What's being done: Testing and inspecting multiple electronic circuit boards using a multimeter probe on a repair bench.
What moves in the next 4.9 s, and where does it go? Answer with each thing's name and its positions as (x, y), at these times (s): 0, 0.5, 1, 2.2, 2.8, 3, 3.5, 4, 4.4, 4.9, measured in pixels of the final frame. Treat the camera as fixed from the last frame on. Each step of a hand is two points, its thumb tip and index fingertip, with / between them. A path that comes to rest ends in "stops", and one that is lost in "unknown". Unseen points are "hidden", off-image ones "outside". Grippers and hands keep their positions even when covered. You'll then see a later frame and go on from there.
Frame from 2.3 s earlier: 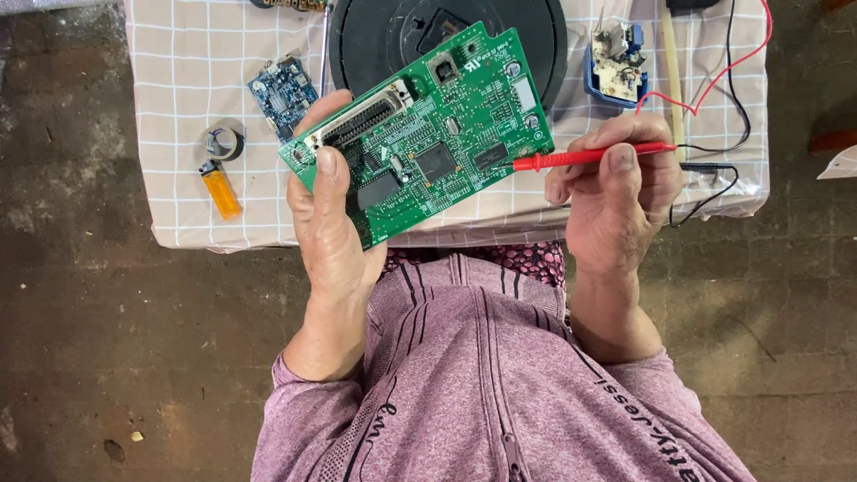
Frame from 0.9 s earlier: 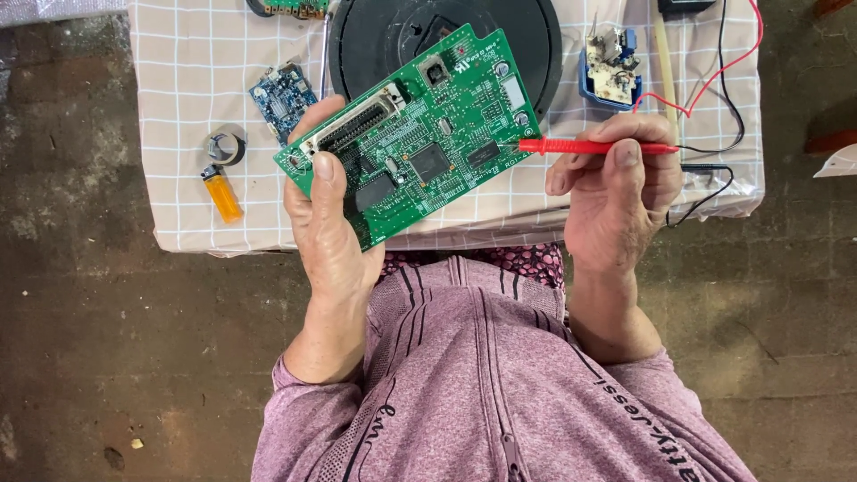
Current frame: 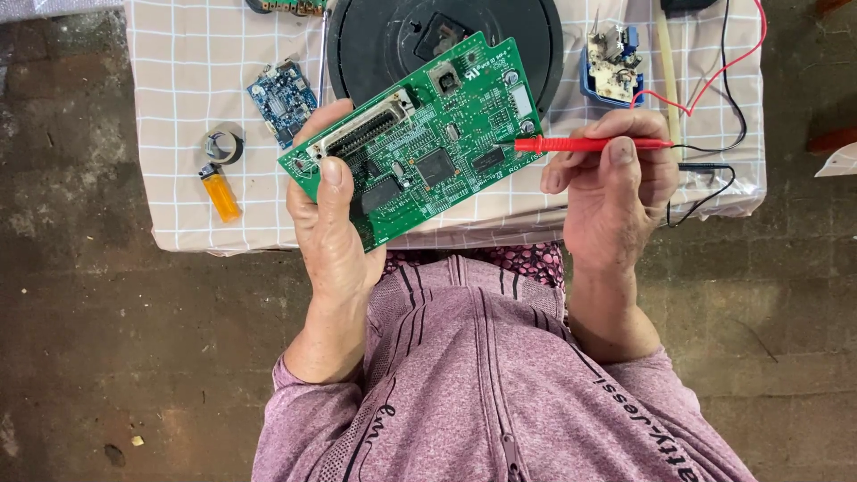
large green circuit board with long connector: (418, 142) (425, 133) (429, 133) (443, 125) (440, 116) (415, 135) (448, 182) (434, 180) (373, 151) (418, 96)
red multimeter probe: (589, 145) (569, 154) (558, 156) (538, 161) (545, 159) (557, 163) (519, 211) (511, 206) (539, 198) (642, 157)
left hand: (335, 163)/(342, 111) (348, 149)/(359, 99) (353, 159)/(362, 106) (377, 141)/(384, 90) (375, 135)/(379, 88) (349, 134)/(357, 97) (391, 145)/(416, 128) (357, 173)/(375, 177) (294, 131)/(323, 128) (345, 67)/(361, 75)
right hand: (619, 142)/(597, 139) (598, 158)/(575, 148) (582, 161)/(557, 147) (560, 167)/(538, 156) (573, 154)/(545, 151) (583, 135)/(546, 149) (526, 167)/(512, 187) (501, 189)/(502, 202) (516, 179)/(508, 196) (645, 137)/(628, 137)

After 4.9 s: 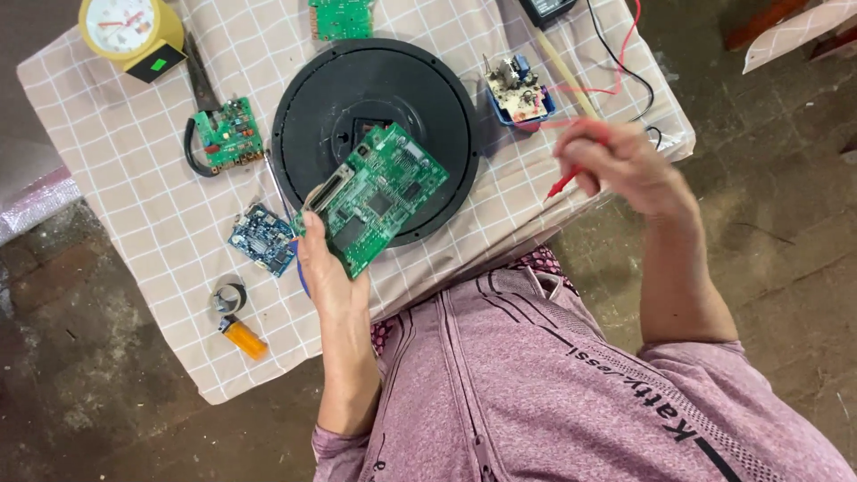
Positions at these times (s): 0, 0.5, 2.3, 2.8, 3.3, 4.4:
large green circuit board with long connector: (374, 199) (441, 148) hidden hidden hidden (453, 19)
red multimeter probe: (576, 167) (566, 120) (536, 180) (596, 137) (587, 134) (600, 131)
left hand: (307, 211)/(321, 203) (385, 154)/(375, 166) unknown
right hand: (570, 151)/(557, 156) (612, 89)/(574, 98) (517, 162)/(516, 164) (614, 100)/(608, 116) (608, 95)/(596, 105) (631, 91)/(613, 95)

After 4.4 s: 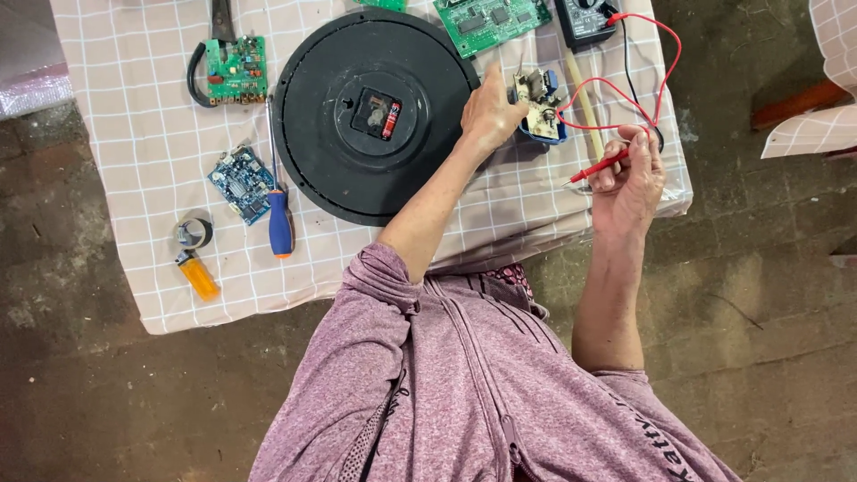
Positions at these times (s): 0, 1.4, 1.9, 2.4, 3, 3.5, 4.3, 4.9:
large green circuit board with long connector: (490, 16) (502, 4) (500, 6) (505, 26) (509, 28) (499, 18) (495, 28) (495, 28)
left hand: (517, 108)/(501, 75) (502, 45)/outside (480, 52)/outside (478, 61)/outside (489, 57)/outside (459, 4)/(431, 26) (470, 26)/(436, 39) (513, 103)/(498, 54)

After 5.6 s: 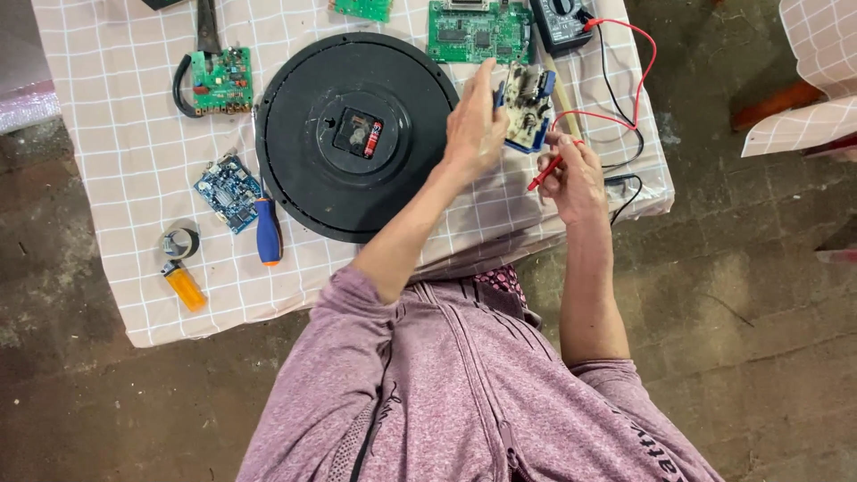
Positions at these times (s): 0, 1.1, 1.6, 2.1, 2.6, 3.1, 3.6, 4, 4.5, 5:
red multimeter probe: (549, 169) (449, 212) (484, 209) (488, 250) (483, 250) (482, 251) (493, 242) (481, 248) (482, 248) (506, 232)
beige circuit board in blue casing: (524, 107) (366, 195) (352, 219) (362, 230) (350, 240) (355, 239) (364, 243) (366, 245) (368, 243) (364, 237)
left hand: (496, 113)/(491, 60) (360, 202)/(359, 165) (350, 231)/(366, 206) (368, 246)/(366, 224) (367, 254)/(362, 209) (371, 255)/(368, 206) (372, 257)/(380, 230) (375, 259)/(382, 225) (375, 258)/(382, 229) (371, 252)/(375, 220)
right hand: (562, 137)/(547, 138) (439, 186)/(429, 186) (497, 210)/(488, 191) (490, 258)/(485, 239) (485, 257)/(484, 241) (482, 259)/(482, 242) (498, 247)/(496, 231) (483, 259)/(481, 238) (476, 255)/(477, 238) (511, 236)/(510, 220)

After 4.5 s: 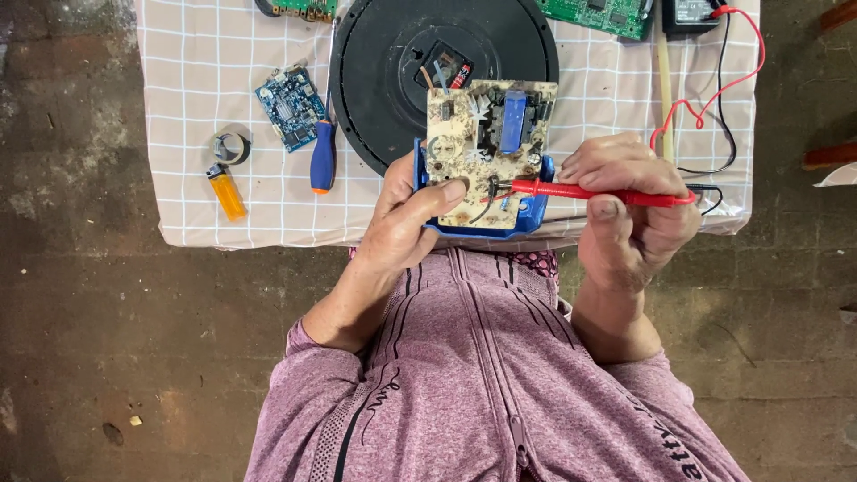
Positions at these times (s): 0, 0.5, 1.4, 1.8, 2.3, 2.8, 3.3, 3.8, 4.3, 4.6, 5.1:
red multimeter probe: (600, 194) (632, 182) (610, 188) (605, 180) (601, 171) (590, 173) (576, 190) (564, 197) (559, 195) (554, 190) (560, 200)
beige circuit board in blue casing: (486, 157) (478, 149) (466, 133) (468, 125) (457, 109) (448, 107) (455, 100) (463, 97) (463, 95) (471, 99) (473, 102)
left hand: (462, 185)/(475, 155) (456, 179)/(468, 145) (447, 169)/(450, 148) (440, 163)/(443, 133) (429, 152)/(435, 126) (418, 142)/(431, 111) (424, 130)/(444, 97) (432, 139)/(435, 86) (452, 152)/(439, 91) (458, 157)/(447, 93) (463, 168)/(445, 100)
right hand: (599, 198)/(591, 184) (646, 186)/(634, 172) (614, 194)/(603, 182) (606, 191)/(593, 169) (611, 179)/(594, 163) (598, 184)/(581, 165) (570, 207)/(568, 176) (551, 214)/(559, 180) (546, 215)/(551, 178) (543, 211)/(547, 174) (547, 223)/(551, 184)

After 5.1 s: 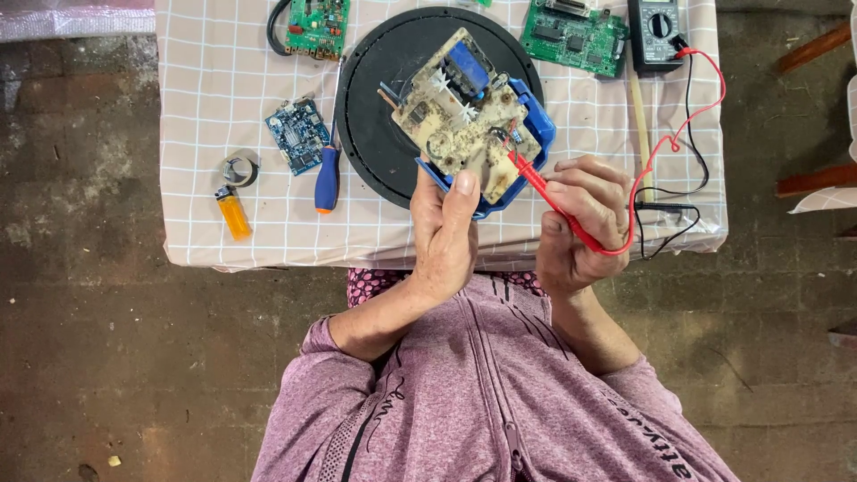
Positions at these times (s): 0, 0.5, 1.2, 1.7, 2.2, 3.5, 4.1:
red multimeter probe: (553, 201) (552, 204) (548, 193) (551, 205) (554, 198) (591, 174) (591, 173)
left hand: (465, 177)/(447, 120) (462, 179)/(440, 120) (467, 174)/(456, 118) (454, 167)/(455, 126) (461, 171)/(455, 121) (452, 160)/(452, 111) (451, 160)/(457, 115)
right hand: (542, 221)/(545, 188) (541, 223)/(541, 190) (539, 213)/(539, 184) (562, 240)/(549, 198) (559, 230)/(551, 188) (621, 187)/(584, 161) (625, 182)/(586, 161)

